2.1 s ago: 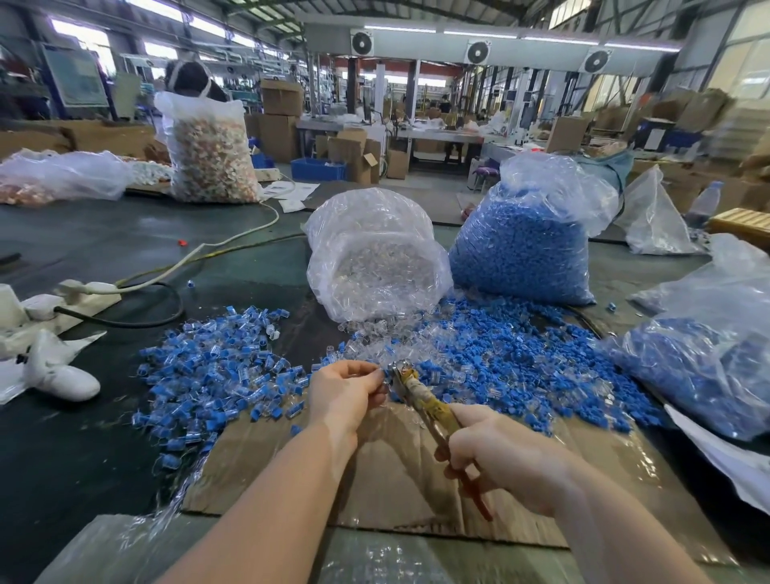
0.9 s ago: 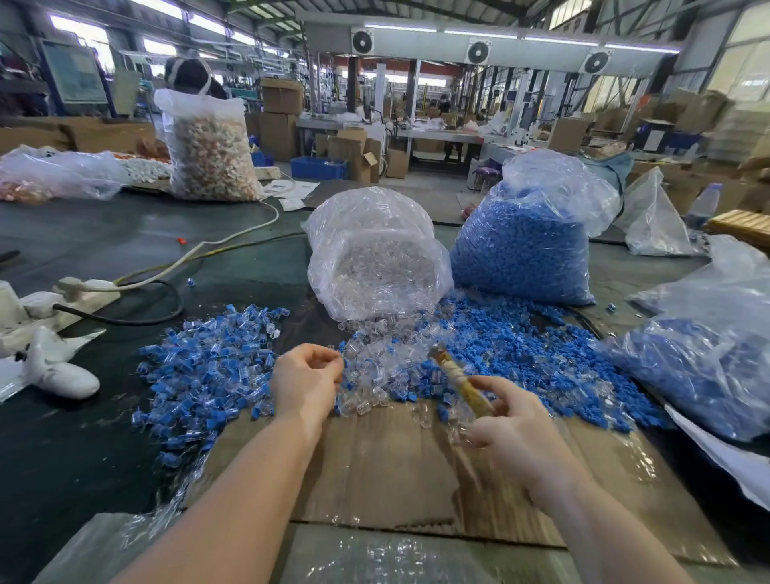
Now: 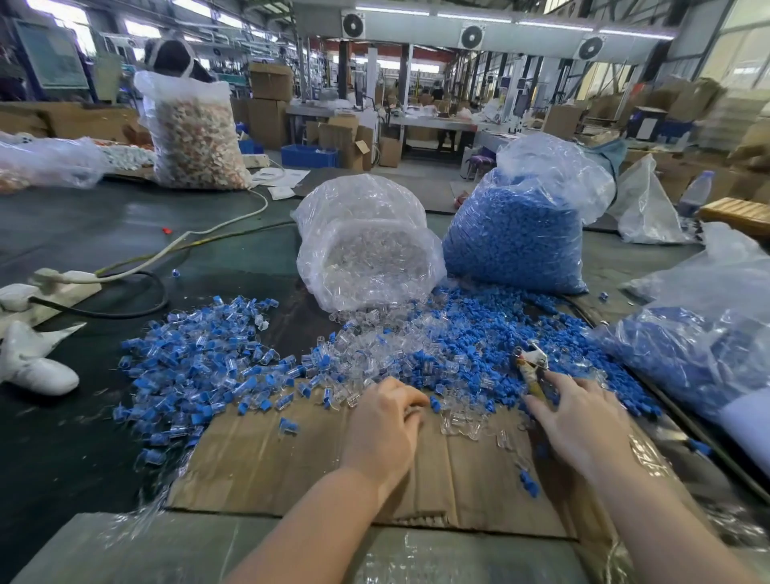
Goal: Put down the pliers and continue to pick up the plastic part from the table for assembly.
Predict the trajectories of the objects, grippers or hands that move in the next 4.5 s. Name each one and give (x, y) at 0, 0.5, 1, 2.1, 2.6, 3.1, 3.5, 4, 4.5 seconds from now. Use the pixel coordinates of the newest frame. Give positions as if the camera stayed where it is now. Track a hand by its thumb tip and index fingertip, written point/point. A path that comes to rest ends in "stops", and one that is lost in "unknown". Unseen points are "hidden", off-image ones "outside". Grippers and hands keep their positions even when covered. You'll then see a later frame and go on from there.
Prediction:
pliers with yellow and red handles: (544, 387) (555, 400) stops
small clear plastic shell: hidden hidden hidden (408, 393) (405, 400) (410, 406) (411, 409) (411, 415) (415, 418)
small blue plastic insert: hidden hidden hidden (429, 388) (430, 399) (431, 410) (425, 415) stops
left hand: (423, 401)/(430, 388) (524, 456)/(526, 432) (505, 428)/(507, 423) (403, 391)/(403, 386) (402, 400)/(407, 394) (404, 405)/(412, 401) (405, 406)/(412, 402) (411, 413)/(418, 406) (413, 419)/(422, 412)
right hand: (522, 389)/(549, 368) (537, 395)/(522, 370) (547, 402)/(530, 390) (426, 390)/(423, 377) (435, 382)/(434, 384) (437, 417)/(436, 407) (434, 417)/(432, 414) (424, 417)/(431, 427) (422, 421)/(427, 429)

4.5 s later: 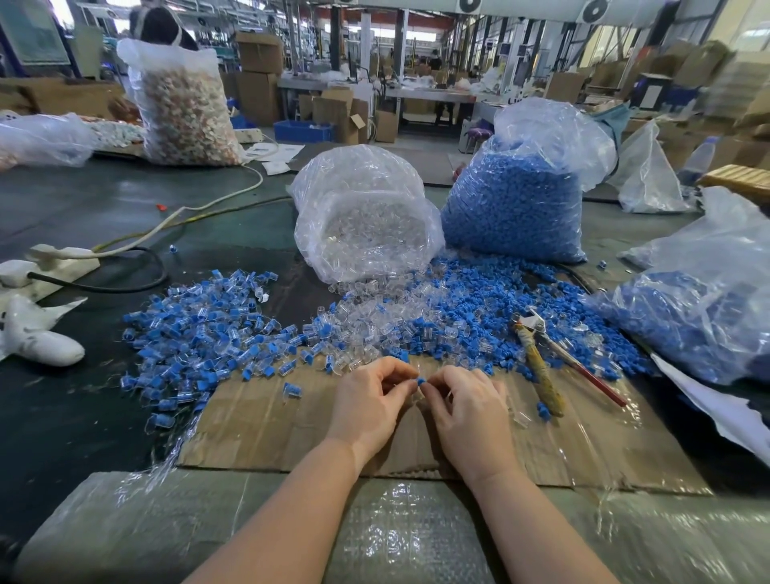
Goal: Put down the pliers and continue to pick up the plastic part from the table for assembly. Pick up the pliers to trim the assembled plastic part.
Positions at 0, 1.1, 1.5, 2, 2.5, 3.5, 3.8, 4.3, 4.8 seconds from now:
pliers with yellow and red handles: (552, 359) (552, 359) (552, 359) (552, 359) (540, 348) (430, 364) (424, 362) (426, 365) (428, 358)
small clear plastic shell: (415, 380) (416, 382) (417, 382) (413, 377) (413, 375) (381, 330) (382, 328) (381, 328) (376, 322)
small blue plastic insert: (421, 380) (419, 382) (421, 382) (416, 381) (416, 380) (385, 329) (385, 328) (385, 327) hidden
left hand: (414, 382)/(422, 374) (414, 380)/(420, 372) (414, 379)/(419, 373) (412, 380)/(416, 374) (411, 378)/(414, 372) (377, 328)/(378, 325) (377, 325)/(377, 322) (376, 323)/(377, 319) (370, 319)/(372, 315)
right hand: (422, 383)/(427, 390) (412, 393)/(412, 373) (412, 394)/(412, 374) (518, 344)/(558, 330) (537, 382)/(568, 367) (451, 418)/(432, 404) (446, 415)/(406, 391) (439, 418)/(402, 373) (442, 417)/(405, 359)

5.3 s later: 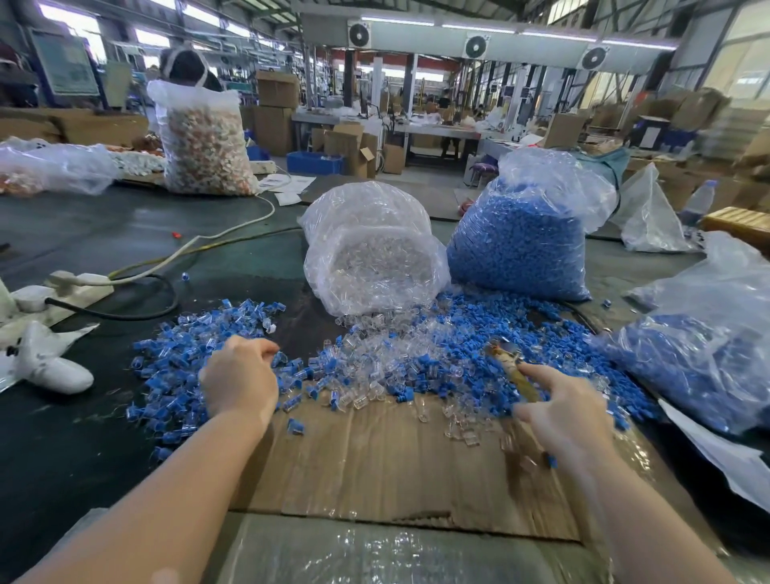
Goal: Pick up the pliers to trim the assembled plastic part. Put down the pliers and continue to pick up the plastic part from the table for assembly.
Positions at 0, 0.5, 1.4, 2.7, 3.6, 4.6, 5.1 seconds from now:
pliers with yellow and red handles: (523, 383) (537, 391) (556, 401) (556, 401) (556, 401) (534, 385) (448, 392)
small clear plastic shell: hidden (379, 391) hidden (409, 410) (407, 411) (408, 408) (396, 369)
small blue plastic insert: hidden hidden hidden (415, 412) (412, 412) (411, 412) (398, 365)
left hand: (261, 346)/(272, 340) (376, 382)/(382, 368) (403, 397)/(404, 383) (412, 417)/(414, 415) (406, 412)/(412, 406) (405, 410)/(410, 406) (395, 371)/(394, 365)
right hand: (512, 405)/(514, 362) (521, 400)/(537, 375) (407, 383)/(402, 383) (415, 425)/(419, 420) (405, 417)/(404, 402) (536, 408)/(555, 408) (452, 424)/(454, 424)

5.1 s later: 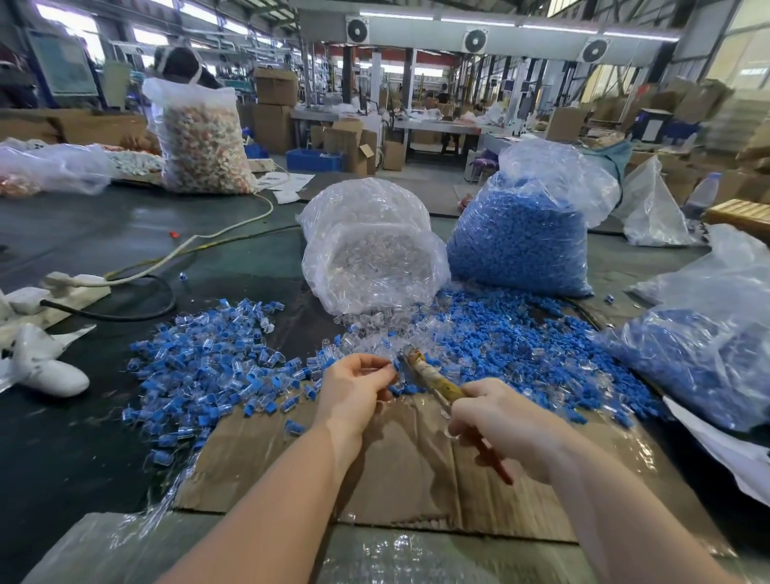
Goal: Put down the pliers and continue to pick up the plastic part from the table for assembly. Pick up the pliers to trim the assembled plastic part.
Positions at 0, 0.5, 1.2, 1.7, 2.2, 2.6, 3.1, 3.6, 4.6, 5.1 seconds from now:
pliers with yellow and red handles: (446, 393) (432, 406) (434, 400) (539, 380) (548, 389) (565, 403) stops
left hand: (393, 371)/(392, 365) (379, 364)/(381, 359) (376, 359)/(378, 353) (251, 356)/(262, 347) (385, 385)/(388, 369) (401, 399)/(403, 378) (389, 399)/(395, 383) (397, 397)/(402, 383) (408, 407)/(414, 394) (408, 410)/(414, 400)
right hand: (451, 424)/(454, 424) (441, 442)/(432, 432) (438, 449)/(414, 412) (519, 396)/(545, 362) (522, 394)/(559, 378) (500, 396)/(502, 386) (472, 381)/(468, 384) (435, 419)/(429, 413) stops

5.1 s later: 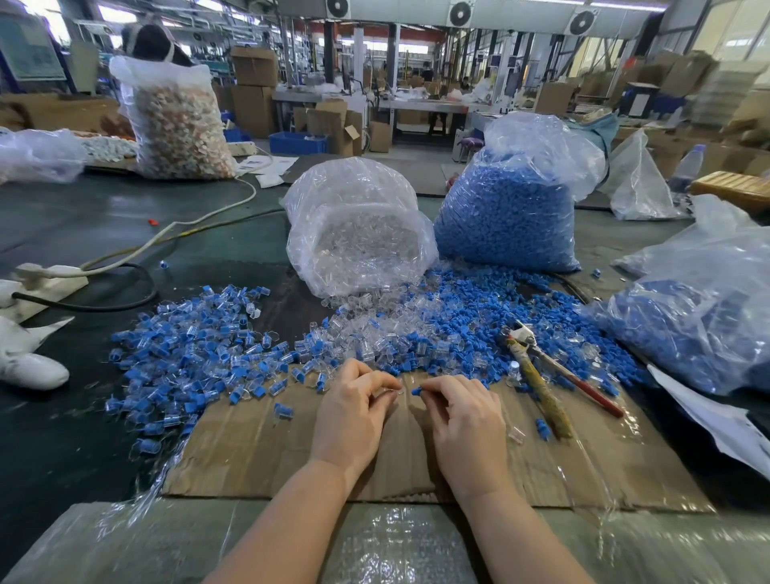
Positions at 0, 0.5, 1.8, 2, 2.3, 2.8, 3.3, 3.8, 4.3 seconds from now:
pliers with yellow and red handles: (552, 374) (552, 374) (552, 374) (552, 374) (552, 374) (534, 362) (448, 346) (414, 378) (417, 378)
small clear plastic shell: (398, 390) (394, 384) (399, 396) (400, 396) (399, 392) (397, 385) (389, 349) (370, 340) (368, 342)
small blue plastic insert: (416, 391) (412, 392) (405, 398) (405, 398) (404, 397) (401, 390) (393, 353) (372, 337) (370, 337)
left hand: (397, 388)/(403, 378) (388, 389)/(394, 370) (400, 394)/(406, 389) (402, 396)/(405, 390) (399, 395)/(402, 390) (393, 392)/(396, 387) (389, 348)/(388, 345) (364, 341)/(363, 337) (358, 341)/(359, 340)
right hand: (424, 396)/(421, 394) (416, 393)/(419, 396) (392, 410)/(397, 389) (396, 410)/(399, 389) (490, 362)/(509, 341) (524, 385)/(557, 370) (452, 360)/(457, 377) (422, 382)/(416, 396) (421, 396)/(394, 386)

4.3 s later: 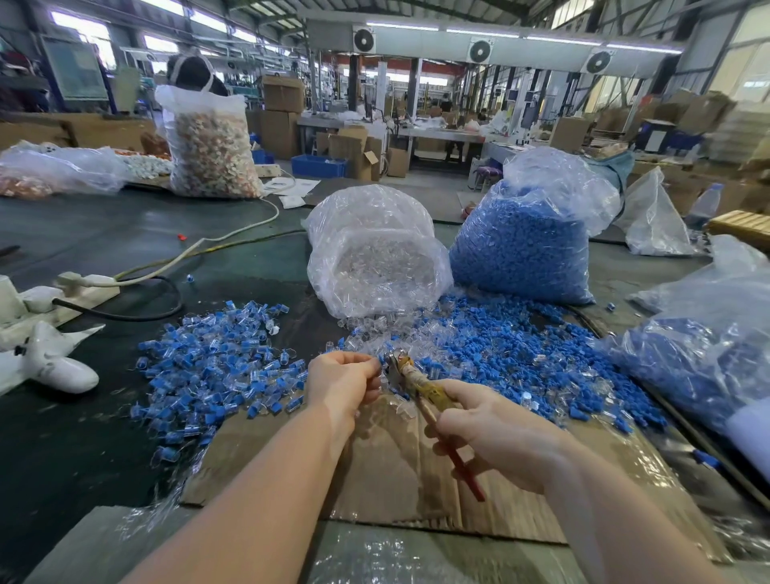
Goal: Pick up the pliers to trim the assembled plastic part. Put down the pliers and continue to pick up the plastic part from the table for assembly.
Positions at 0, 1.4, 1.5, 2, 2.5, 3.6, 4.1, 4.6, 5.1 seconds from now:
pliers with yellow and red handles: (433, 403) (554, 391) (556, 394) (549, 382) (571, 409) stops
left hand: (374, 363)/(375, 362) (259, 360)/(268, 352) (276, 360)/(281, 347) (408, 395)/(407, 374) (407, 405)/(411, 393) (408, 410)/(413, 408) (408, 409)/(415, 407) (408, 408)/(417, 407) (414, 415)/(415, 410)
right hand: (435, 421)/(408, 410) (536, 397)/(556, 382) (537, 402)/(561, 387) (527, 393)/(532, 377) (496, 381)/(497, 390) (422, 415)/(429, 423) (416, 424)/(422, 424) (413, 426)/(410, 406) (436, 413)/(443, 390)

